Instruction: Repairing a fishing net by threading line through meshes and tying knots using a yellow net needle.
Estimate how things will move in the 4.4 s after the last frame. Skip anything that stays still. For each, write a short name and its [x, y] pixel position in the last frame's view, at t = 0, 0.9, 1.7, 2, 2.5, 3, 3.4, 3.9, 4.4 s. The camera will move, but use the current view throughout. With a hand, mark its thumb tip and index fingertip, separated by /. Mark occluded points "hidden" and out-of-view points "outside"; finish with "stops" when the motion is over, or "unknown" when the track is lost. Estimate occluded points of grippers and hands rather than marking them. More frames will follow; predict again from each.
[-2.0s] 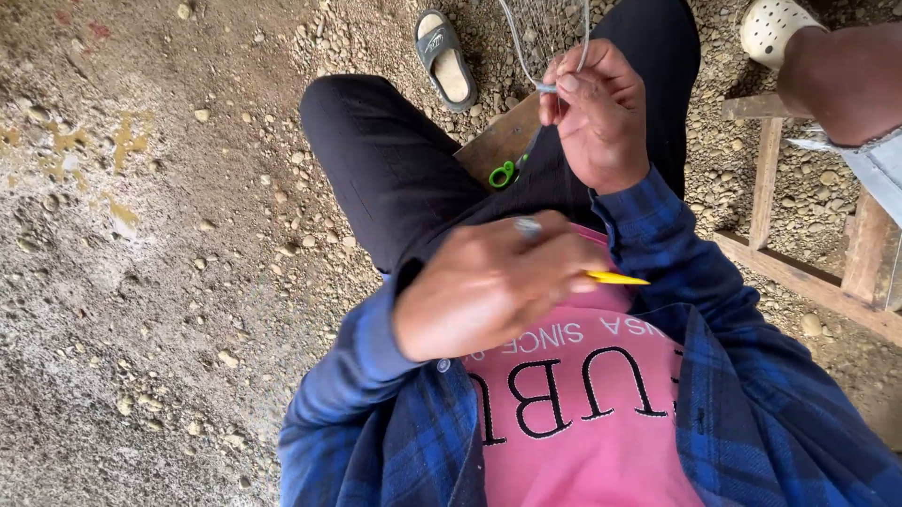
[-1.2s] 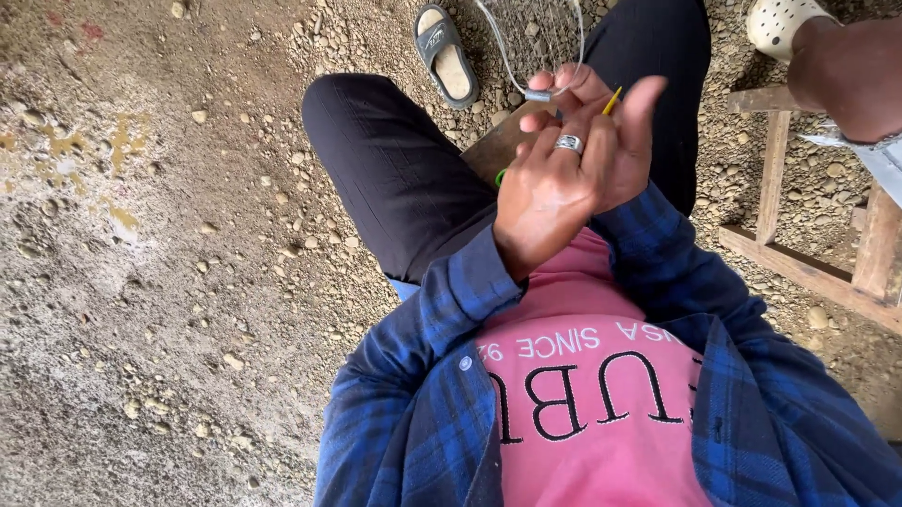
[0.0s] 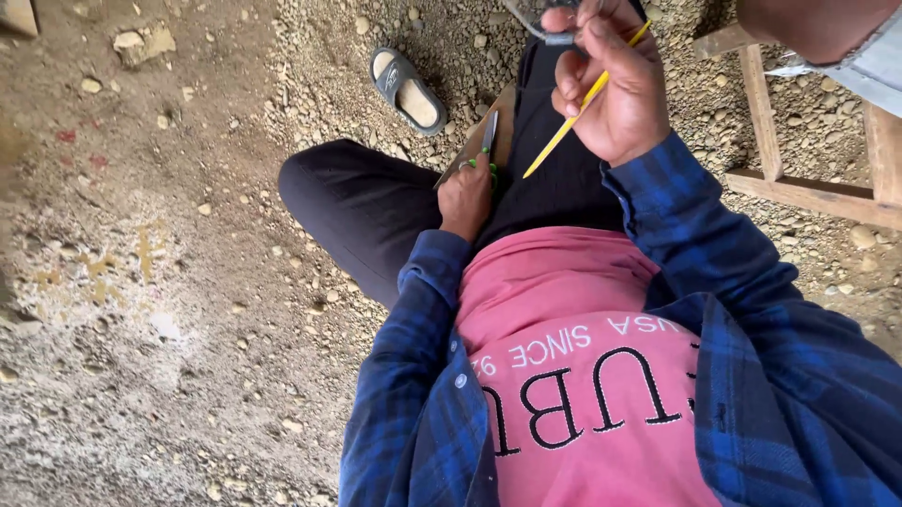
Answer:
yellow net needle: [586, 100] [606, 100] [587, 128] [588, 128] [585, 133] [592, 125] [662, 63] [656, 95] [704, 39]
green-handled scissors: [485, 149] [436, 169] [477, 127] [482, 125] [488, 134] [481, 146] [490, 190] [495, 199] [495, 199]
fishing net with weighted line: [543, 28] [544, 56] [519, 65] [518, 71] [511, 79] [521, 74] outside [578, 27] [499, 36]
left hand: [486, 170]/[481, 169] [453, 186]/[434, 157] [437, 147]/[445, 107] [444, 146]/[453, 106] [454, 151]/[466, 115] [457, 160]/[449, 126] [485, 183]/[474, 182] [509, 14]/[570, 2] [301, 64]/[318, 54]
right hand: [585, 30]/[584, 28] [597, 34]/[592, 31] [564, 73]/[556, 72] [565, 75]/[555, 75] [566, 77]/[564, 79] [584, 62]/[578, 59] outside/[688, 2] outside outside

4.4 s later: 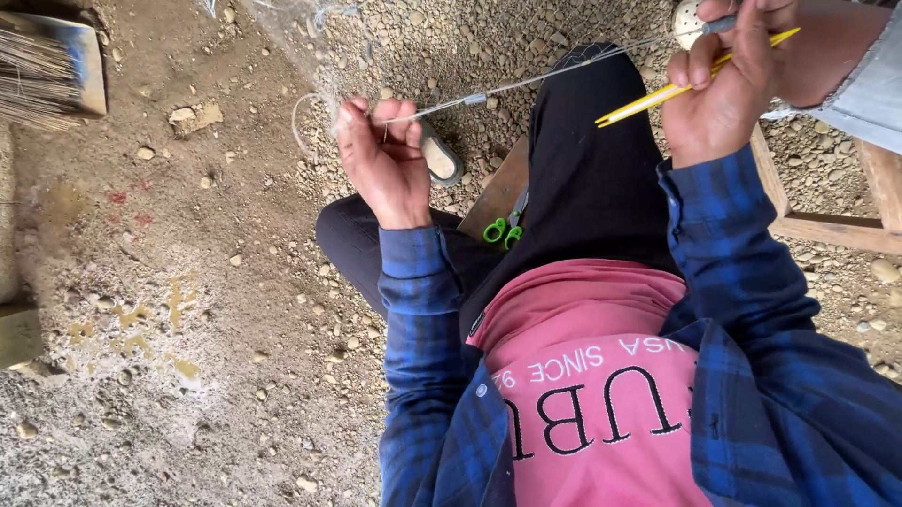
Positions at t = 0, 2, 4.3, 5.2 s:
yellow net needle: [691, 80] [587, 155] hidden [536, 112]
fishing net with weighted line: [514, 85] [514, 99] [504, 138] [439, 152]
left hand: [348, 114]/[363, 105] [518, 116]/[549, 106] [384, 195]/[398, 182] [371, 202]/[390, 173]
right hand: [755, 7]/[738, 20] [618, 70]/[547, 103] unknown

